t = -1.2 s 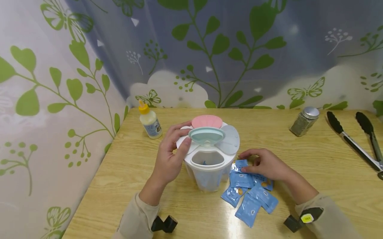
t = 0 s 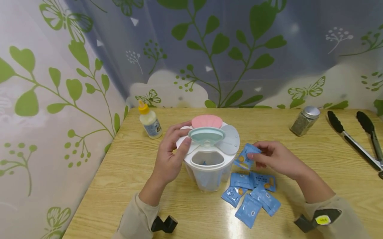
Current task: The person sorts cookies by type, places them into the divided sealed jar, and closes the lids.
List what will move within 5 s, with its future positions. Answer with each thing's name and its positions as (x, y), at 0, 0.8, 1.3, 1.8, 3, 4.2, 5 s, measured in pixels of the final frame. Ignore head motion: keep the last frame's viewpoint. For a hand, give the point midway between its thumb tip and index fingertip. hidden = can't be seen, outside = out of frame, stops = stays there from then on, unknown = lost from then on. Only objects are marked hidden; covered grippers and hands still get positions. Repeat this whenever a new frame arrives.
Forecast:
blue cookie packet: (247, 157) (251, 155) (214, 147) hidden hidden hidden hidden
blue cookie packet: (248, 210) (248, 210) (248, 210) (248, 210) (248, 210) (247, 210) (243, 198)
right hand: (247, 155) (248, 153) (217, 147) (224, 150) (243, 168) (243, 206) (247, 195)

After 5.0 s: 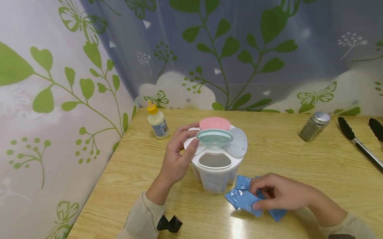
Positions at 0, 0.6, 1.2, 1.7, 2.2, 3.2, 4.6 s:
blue cookie packet: (249, 202) (251, 192) (243, 157) (226, 152) (217, 153) hidden hidden
blue cookie packet: (275, 210) (275, 210) (275, 210) (275, 210) (275, 210) (275, 210) (271, 202)
right hand: (253, 200) (254, 188) (245, 157) (229, 153) (220, 153) (254, 168) (259, 196)

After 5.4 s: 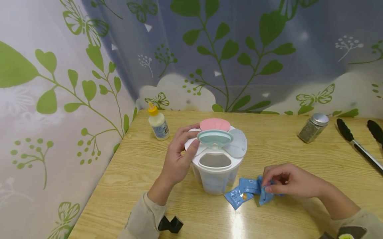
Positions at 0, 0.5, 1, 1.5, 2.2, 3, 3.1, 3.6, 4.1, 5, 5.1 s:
blue cookie packet: (266, 193) (262, 185) (252, 175) (230, 150) (211, 163) stops
right hand: (263, 184) (268, 176) (256, 161) (240, 143) (230, 152) (260, 163) (263, 164) (265, 166) (264, 177) (269, 177) (271, 176)

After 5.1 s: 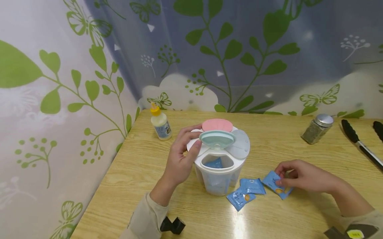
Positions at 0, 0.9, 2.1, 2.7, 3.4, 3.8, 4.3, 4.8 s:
blue cookie packet: (278, 185) (270, 177) (223, 152) hidden hidden hidden hidden hidden
right hand: (274, 177) (274, 171) (237, 153) (236, 158) (250, 181) (247, 187) (240, 192) (236, 194)

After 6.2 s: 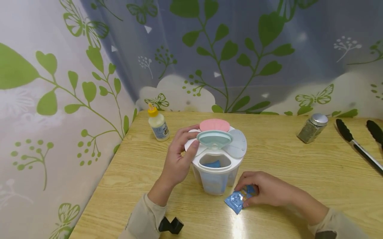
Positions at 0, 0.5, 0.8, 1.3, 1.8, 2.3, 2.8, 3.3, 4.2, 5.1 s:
blue cookie packet: (237, 200) (235, 200) (239, 195) (242, 189) (248, 178) (227, 157) hidden hidden hidden hidden
blue cookie packet: (251, 189) (251, 189) (251, 189) (251, 189) (251, 189) (251, 189) (251, 189) (251, 189) (258, 185) (260, 179)
right hand: (237, 194) (234, 196) (236, 195) (241, 189) (246, 178) (231, 157) (232, 155) (247, 160) (253, 177) (257, 179)

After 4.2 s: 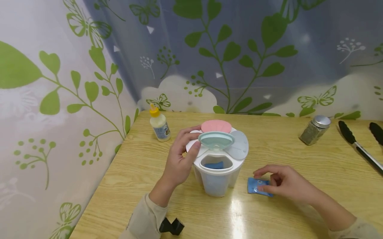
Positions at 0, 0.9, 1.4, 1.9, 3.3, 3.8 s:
blue cookie packet: (260, 187) (262, 181) (262, 177) (259, 174) hidden hidden
mint green flip lid of the divided jar: (216, 139) (216, 139) (216, 139) (216, 139) (216, 139) (216, 159)
right hand: (254, 178) (258, 181) (260, 176) (260, 174) (230, 152) (230, 153)

